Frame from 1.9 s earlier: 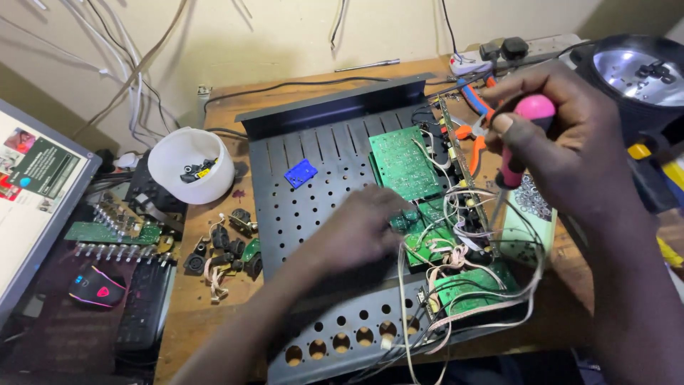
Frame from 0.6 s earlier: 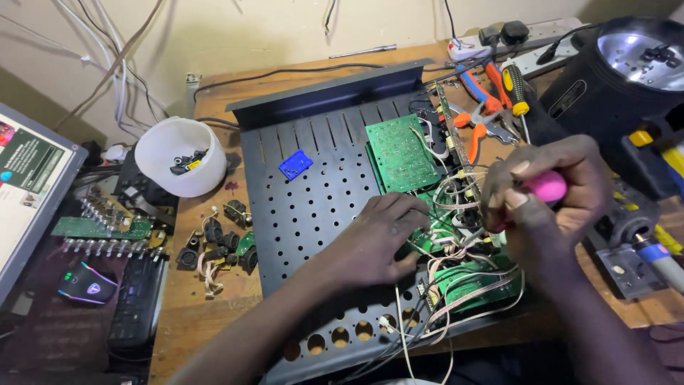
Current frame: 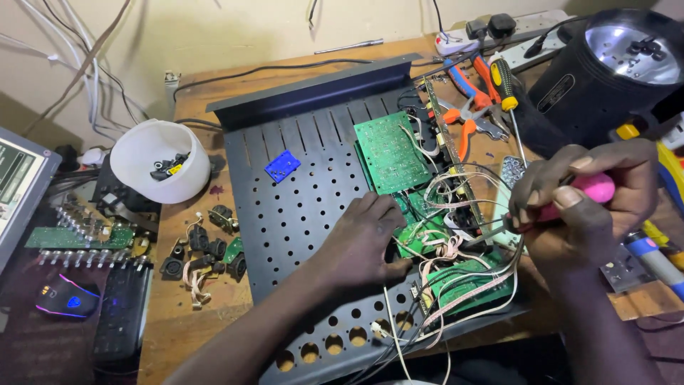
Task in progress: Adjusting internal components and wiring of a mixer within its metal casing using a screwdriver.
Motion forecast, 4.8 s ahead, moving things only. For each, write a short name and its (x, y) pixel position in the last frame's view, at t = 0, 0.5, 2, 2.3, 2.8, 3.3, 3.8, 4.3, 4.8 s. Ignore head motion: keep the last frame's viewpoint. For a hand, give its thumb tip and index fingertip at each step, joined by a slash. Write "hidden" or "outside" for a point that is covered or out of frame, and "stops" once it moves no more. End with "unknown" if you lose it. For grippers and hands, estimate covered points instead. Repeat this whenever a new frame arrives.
pink and black screwdriver: (540, 213) (532, 205) (497, 165) (500, 159) (505, 160) (504, 162) (479, 149) (486, 138) (505, 158)
left hand: (413, 267)/(404, 225) (413, 264)/(407, 221) (412, 265)/(402, 223) (406, 251)/(404, 210) (429, 186)/(440, 171) (481, 195)/(488, 178) (506, 192)/(478, 119) (524, 194)/(497, 139) (518, 206)/(485, 95)
right hand: (560, 190)/(584, 174) (553, 186)/(577, 168) (511, 131)/(528, 119) (514, 128)/(530, 114) (511, 139)/(522, 133) (535, 122)/(500, 168) (465, 145)/(460, 117) (466, 153)/(468, 117) (465, 156)/(479, 92)

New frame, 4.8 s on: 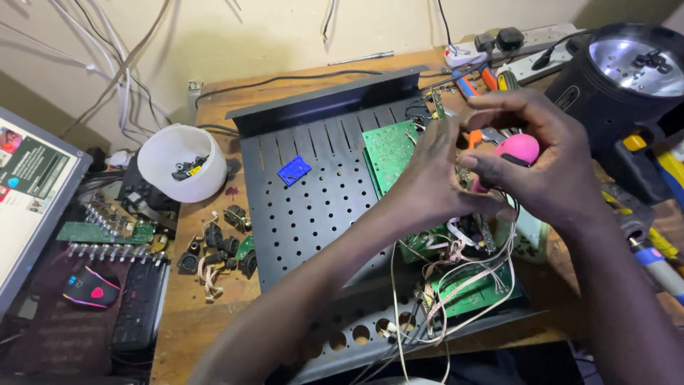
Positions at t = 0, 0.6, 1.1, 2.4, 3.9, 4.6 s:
pink and black screwdriver: (500, 164) (503, 164) (503, 168) (508, 149) (542, 141) (540, 144)
left hand: (514, 210)/(484, 106) (482, 191)/(492, 154) (470, 204)/(478, 195) (437, 223)/(440, 199) (415, 226)/(425, 198) (425, 218)/(422, 203)
right hand: (463, 161)/(476, 103) (460, 161)/(470, 108) (464, 155)/(470, 125) (504, 87)/(517, 60) (554, 72)/(572, 53) (552, 78)/(573, 56)

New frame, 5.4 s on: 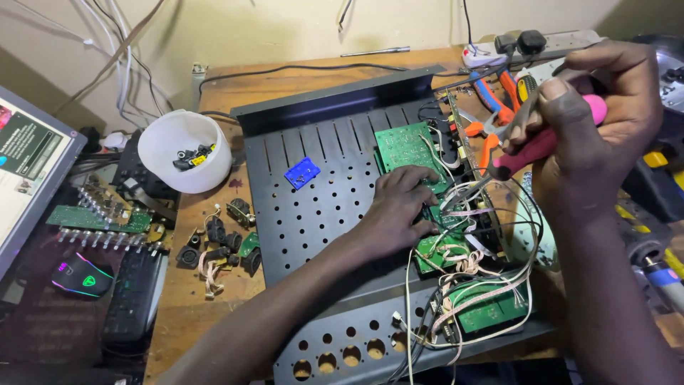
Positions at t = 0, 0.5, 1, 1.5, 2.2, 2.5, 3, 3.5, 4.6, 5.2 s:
pink and black screwdriver: (526, 153) (523, 152) (537, 167) (548, 165) (586, 150) (613, 164) (614, 179) (606, 194) (561, 203) (596, 193)
small green circuit board with wires: (439, 253) (439, 253) (439, 253) (439, 253) (439, 253) (439, 253) (439, 253) (441, 250) (434, 230) (444, 223)
left hand: (438, 230)/(438, 208) (447, 234)/(442, 213) (448, 232)/(446, 212) (436, 227)/(449, 209) (434, 220)/(447, 200) (454, 220)/(447, 193) (452, 221)/(452, 197) (423, 273)/(432, 230) (420, 257)/(439, 210) (454, 242)/(458, 244)
right hand: (551, 83)/(579, 64) (548, 81)/(576, 62) (559, 101)/(572, 94) (583, 113)/(605, 102) (655, 94)/(673, 91) outside/(673, 128) (679, 103)/(661, 149) outside/(681, 178) (584, 160)/(605, 147) (634, 152)/(647, 139)

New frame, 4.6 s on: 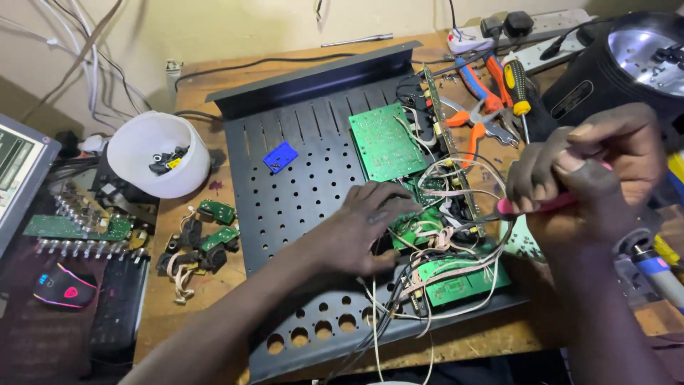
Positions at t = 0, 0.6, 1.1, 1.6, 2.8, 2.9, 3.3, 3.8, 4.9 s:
pink and black screwdriver: (540, 204) (577, 190) (551, 197) (533, 199) (520, 201) (534, 202) (538, 207) (532, 212) (519, 206)
small green circuit board with wires: (417, 229) (427, 222) (432, 225) (438, 224) hidden hidden hidden hidden (443, 245)
left hand: (402, 258)/(421, 209) (436, 242)/(441, 243) (435, 242)/(440, 242) (465, 230)/(466, 215) (555, 259)/(533, 195) (538, 263)/(521, 212) (552, 277)/(532, 169) (483, 253)/(492, 205) (459, 241)/(453, 219)
right hand: (562, 158)/(584, 143) (617, 146)/(631, 132) (555, 172)/(572, 163) (523, 201)/(515, 200) (501, 239)/(480, 171) (494, 228)/(489, 170) (489, 232)/(488, 174) (503, 225)/(491, 180) (504, 232)/(514, 170)

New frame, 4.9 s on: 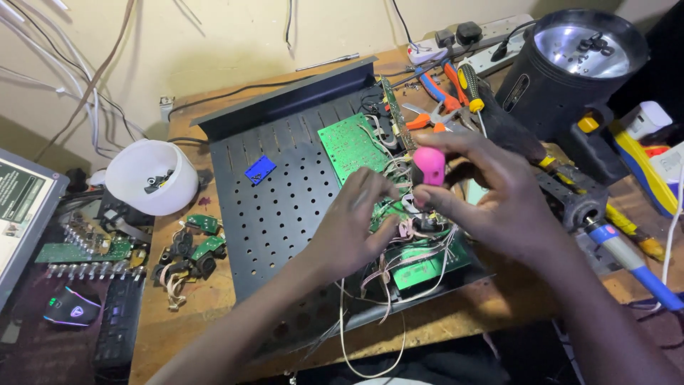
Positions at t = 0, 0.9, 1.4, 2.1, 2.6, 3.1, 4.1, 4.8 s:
pink and black screwdriver: (427, 173) (434, 165) (437, 167) (426, 133) (374, 86) (340, 80) (420, 123) (373, 197)
small green circuit board with wires: (387, 221) (387, 210) (386, 212) (383, 210) (358, 216) (358, 216) (376, 221) (359, 213)
left hand: (399, 216)/(395, 199) (378, 233)/(383, 196) (373, 236)/(380, 195) (403, 208)/(406, 186) (309, 160)/(319, 166) (255, 167)/(261, 156) (373, 243)/(367, 209) (361, 234)/(359, 189)
right hand: (420, 196)/(419, 143) (428, 189)/(435, 143) (436, 189)/(445, 135) (432, 162)/(450, 83) (380, 107)/(406, 19) (338, 88)/(352, 15) (422, 116)/(427, 67) (372, 220)/(354, 187)

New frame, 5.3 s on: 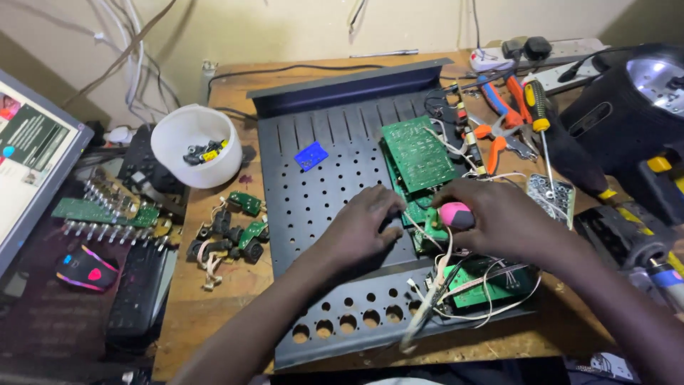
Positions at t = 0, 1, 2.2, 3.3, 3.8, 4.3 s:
pink and black screwdriver: (456, 217) (481, 171) (505, 118) (463, 142) (461, 149) (465, 147)
square green circuit board: (418, 154) (418, 154) (473, 144) (446, 149) (444, 141) (447, 139)
small green circuit board with wires: (427, 230) (444, 227) stops
left hand: (401, 238)/(402, 212) (391, 181)/(391, 167) (390, 155)/(395, 134) (398, 156)/(400, 153) (401, 156)/(403, 152) (412, 159)/(396, 158)
right hand: (454, 242)/(444, 204) (448, 202)/(443, 163) (484, 139)/(507, 115) (430, 152)/(450, 127) (436, 162)/(452, 138) (437, 160)/(454, 138)

